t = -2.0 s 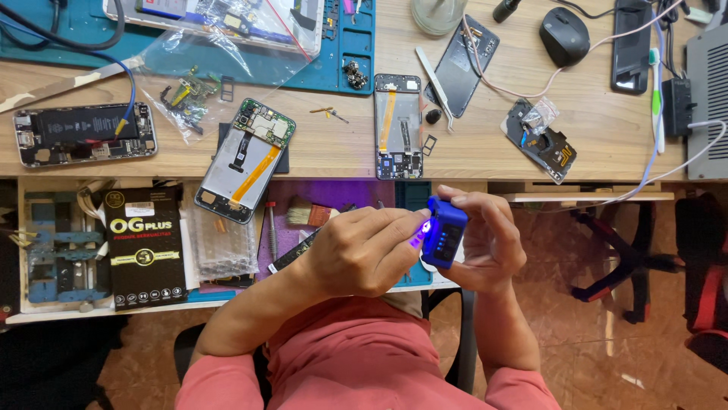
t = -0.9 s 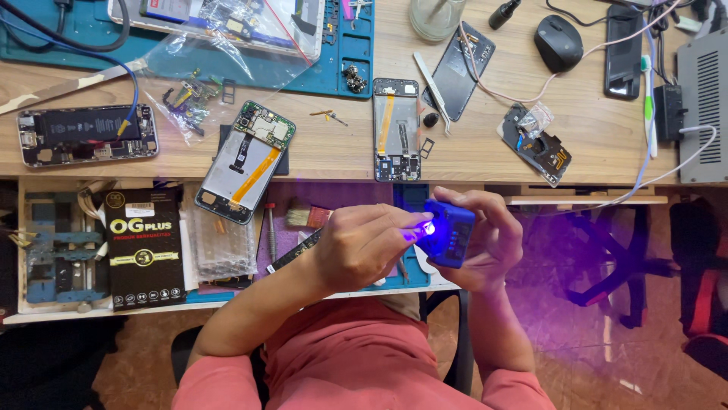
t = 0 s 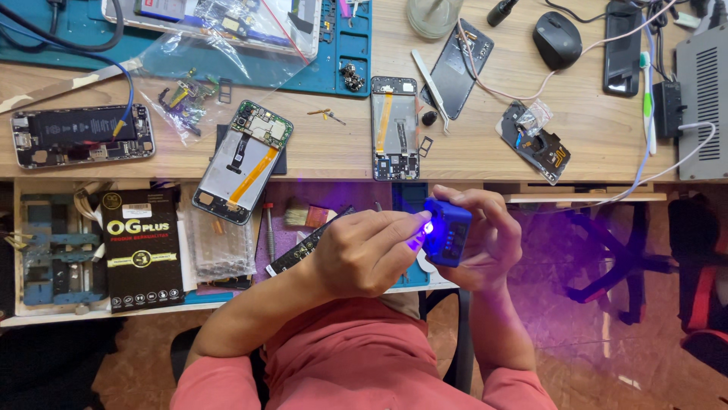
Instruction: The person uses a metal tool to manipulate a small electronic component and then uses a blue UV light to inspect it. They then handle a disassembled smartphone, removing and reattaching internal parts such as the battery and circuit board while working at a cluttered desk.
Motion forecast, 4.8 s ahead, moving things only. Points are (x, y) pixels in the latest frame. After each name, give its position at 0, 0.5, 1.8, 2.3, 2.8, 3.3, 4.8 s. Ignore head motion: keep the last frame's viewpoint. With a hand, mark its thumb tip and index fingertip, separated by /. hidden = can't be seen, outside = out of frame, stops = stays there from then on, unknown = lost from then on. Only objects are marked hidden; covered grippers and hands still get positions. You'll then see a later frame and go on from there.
blue and yellow UV lamp: (446, 232) (448, 234) (446, 230) (448, 228) (437, 226) (475, 192) (482, 144)
tiny electronic component: (427, 228) (427, 228) (425, 226) (428, 226) (424, 218) (420, 210) (415, 211)
left hand: (414, 244)/(420, 239) (412, 242)/(419, 237) (411, 238)/(420, 236) (419, 236)/(424, 236) (414, 227)/(418, 228) (414, 211)/(408, 212) (405, 218)/(392, 164)
right hand: (418, 262)/(491, 205) (416, 260)/(478, 203) (416, 258)/(459, 204) (427, 262)/(504, 190) (419, 254)/(465, 194) (459, 215)/(499, 175) (424, 214)/(417, 213)

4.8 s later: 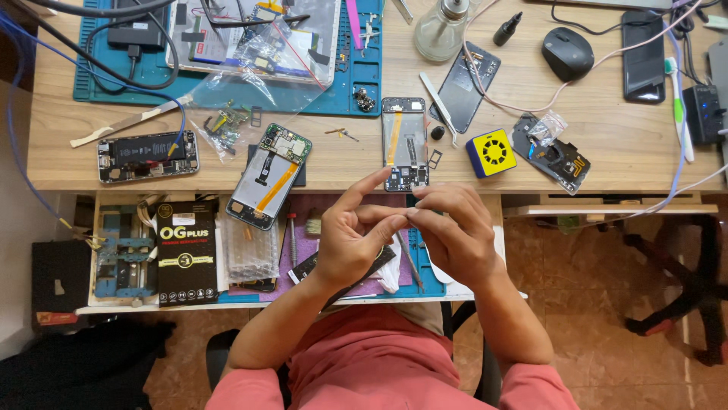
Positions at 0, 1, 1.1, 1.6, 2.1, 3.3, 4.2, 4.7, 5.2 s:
opened smartphone with green circuit board: (270, 177) (267, 178) (267, 176) (264, 176) (272, 182) (340, 208) (381, 206) (384, 211) (383, 199)
left hand: (401, 220)/(389, 172) (241, 208)/(237, 205) (238, 205)/(235, 203) (233, 209)/(229, 202) (240, 215)/(235, 204) (296, 227)/(292, 205) (390, 186)/(404, 173) (391, 193)/(394, 185) (355, 152)/(368, 150)
right hand: (411, 213)/(405, 212) (356, 168)/(361, 171) (353, 168)/(356, 168) (356, 169)/(353, 167) (365, 153)/(361, 152) (380, 207)/(370, 158) (416, 201)/(414, 167) (415, 206)/(410, 175) (420, 199)/(421, 166)

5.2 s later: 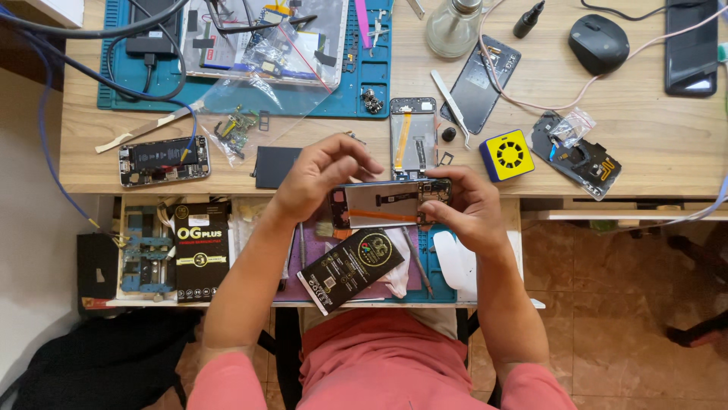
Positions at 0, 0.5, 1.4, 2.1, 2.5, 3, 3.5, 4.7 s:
opened smartphone with green circuit board: (390, 204) (376, 201) (355, 196) stops
slim metal craft knife: (419, 263) (419, 263) (442, 254) (423, 233) (415, 228) (412, 232) stops
left hand: (355, 161)/(370, 157) (371, 197)/(386, 173) (350, 195)/(350, 183) (353, 196)/(358, 195) (354, 195)/(360, 196) (354, 196)/(360, 195) (355, 197)/(358, 188) (355, 197)/(360, 188)
right hand: (427, 205)/(429, 171) (426, 201)/(435, 158) (433, 255)/(429, 247) (388, 212)/(392, 202) (387, 207)/(391, 199) (381, 211)/(385, 202) stops

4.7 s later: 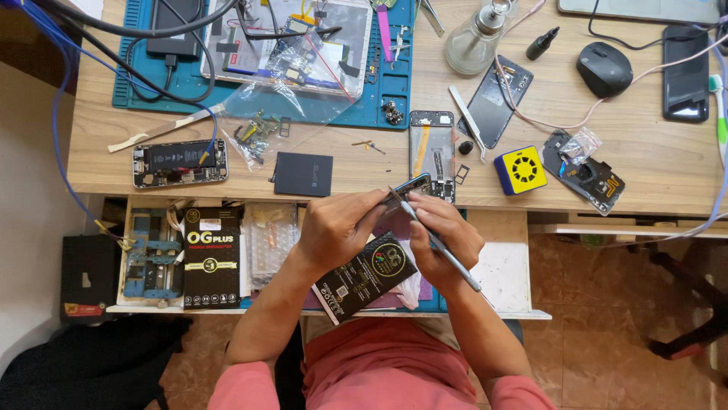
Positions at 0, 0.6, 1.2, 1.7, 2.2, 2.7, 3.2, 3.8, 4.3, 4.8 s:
opened smartphone with green circuit board: (389, 203) (390, 203) (390, 204) (389, 205) (383, 220) (381, 223) (368, 238) (353, 246) (332, 230) (335, 245)
slim metal craft knife: (441, 245) (443, 246) (442, 244) (452, 216) (425, 213) (419, 203) (426, 176) (407, 163) (450, 261) (427, 274)
left hand: (385, 205)/(390, 196) (384, 204)/(397, 194) (385, 205)/(398, 194) (385, 208)/(400, 197) (387, 214)/(401, 201) (388, 220)/(393, 210) (364, 234)/(373, 226) (350, 243)/(360, 234) (323, 235)/(331, 215) (323, 243)/(329, 193)
right hand: (412, 222)/(415, 213) (414, 221)/(417, 211) (415, 221)/(418, 211) (426, 200)/(426, 191) (399, 199)/(406, 197) (394, 203)/(394, 200) (415, 166)/(409, 161) (398, 163)/(400, 158) (448, 265)/(444, 258) (451, 266)/(435, 254)

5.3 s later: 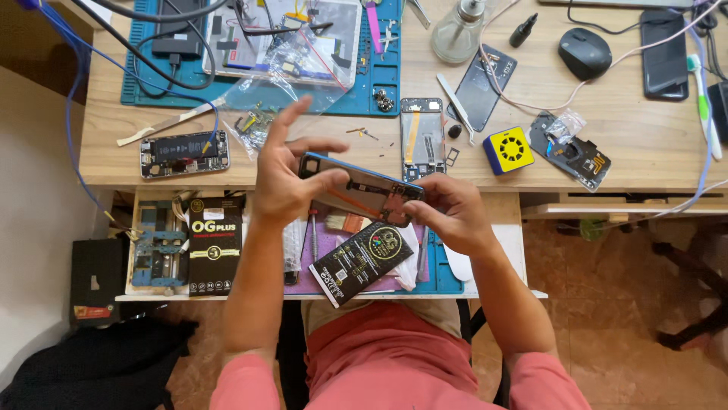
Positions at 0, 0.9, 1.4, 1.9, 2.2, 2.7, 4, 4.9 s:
opened smartphone with green circuit board: (362, 189) (308, 148) (313, 151) (332, 164) (331, 167) (332, 168) (336, 170) (338, 165)
left hand: (345, 179)/(308, 101) (317, 152)/(295, 127) (322, 158)/(302, 134) (343, 171)/(323, 145) (346, 176)/(327, 154) (348, 176)/(332, 158) (349, 181)/(333, 162) (346, 169)/(333, 146)
right hand: (405, 207)/(403, 193) (370, 178)/(380, 151) (372, 185)/(376, 183) (372, 168)/(372, 167) (367, 169)/(366, 166) (368, 172)/(370, 170) (374, 172)/(376, 174) (386, 167)/(375, 156)

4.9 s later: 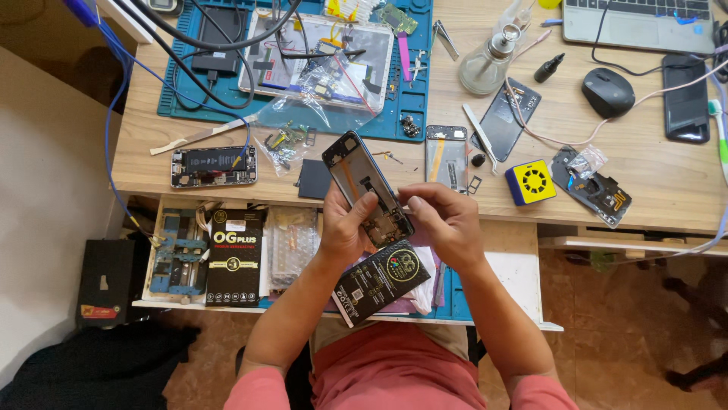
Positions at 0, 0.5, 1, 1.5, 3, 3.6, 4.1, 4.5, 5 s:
opened smartphone with green circuit board: (367, 190) (366, 191) (369, 194) (369, 192) (369, 195) (365, 193) (366, 191) (378, 187) (390, 186)
left hand: (375, 194)/(364, 172) (381, 196)/(368, 171) (381, 199)/(367, 174) (378, 197)/(367, 172) (378, 198)/(368, 175) (376, 198)/(365, 177) (379, 195)/(365, 175) (392, 191)/(377, 171) (405, 189)/(390, 166)
right hand: (414, 195)/(404, 184) (405, 204)/(396, 197) (408, 203)/(399, 196) (412, 206)/(400, 203) (410, 208)/(399, 205) (404, 213)/(396, 200) (401, 218)/(400, 199) (464, 207)/(413, 188) (487, 214)/(419, 189)

